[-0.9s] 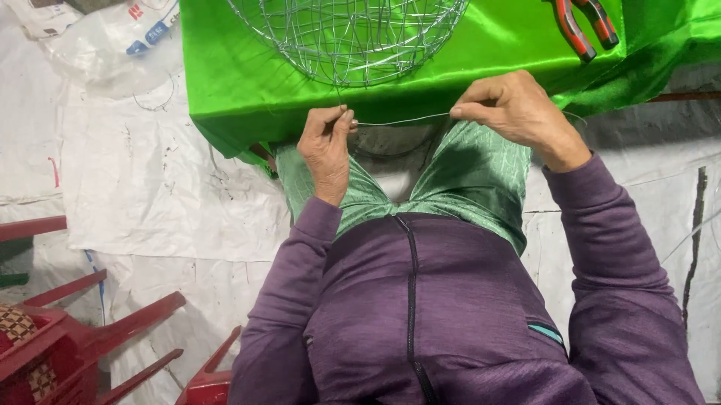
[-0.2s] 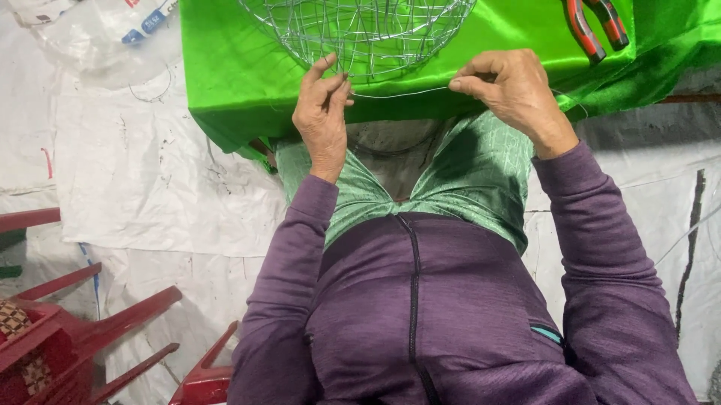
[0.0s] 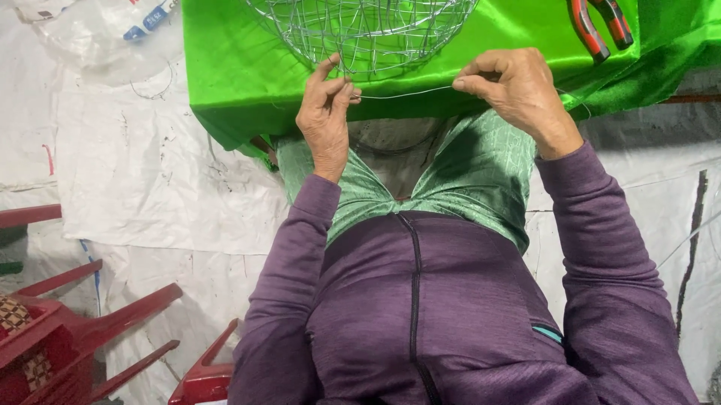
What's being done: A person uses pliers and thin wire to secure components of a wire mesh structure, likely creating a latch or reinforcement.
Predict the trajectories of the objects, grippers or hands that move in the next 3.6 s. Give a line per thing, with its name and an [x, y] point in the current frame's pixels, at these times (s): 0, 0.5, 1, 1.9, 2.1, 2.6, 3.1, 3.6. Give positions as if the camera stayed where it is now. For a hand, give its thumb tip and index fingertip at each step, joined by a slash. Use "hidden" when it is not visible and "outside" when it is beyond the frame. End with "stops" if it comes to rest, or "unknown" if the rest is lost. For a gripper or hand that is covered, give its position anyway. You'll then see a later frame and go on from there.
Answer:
thin metal wire: [408, 94] [407, 92] [408, 83] [408, 79] [407, 79] [403, 79] [397, 69] [398, 67]
left hand: [352, 90]/[349, 84] [348, 87]/[343, 80] [350, 78]/[343, 70] [352, 75]/[348, 76] [353, 75]/[347, 75] [352, 72]/[349, 75] stops
right hand: [457, 83]/[461, 81] [455, 84]/[459, 80] [457, 76]/[462, 75] [455, 68]/[466, 70] [454, 70]/[465, 71] [448, 71]/[457, 72] [436, 61]/[441, 60] [436, 57]/[444, 59]

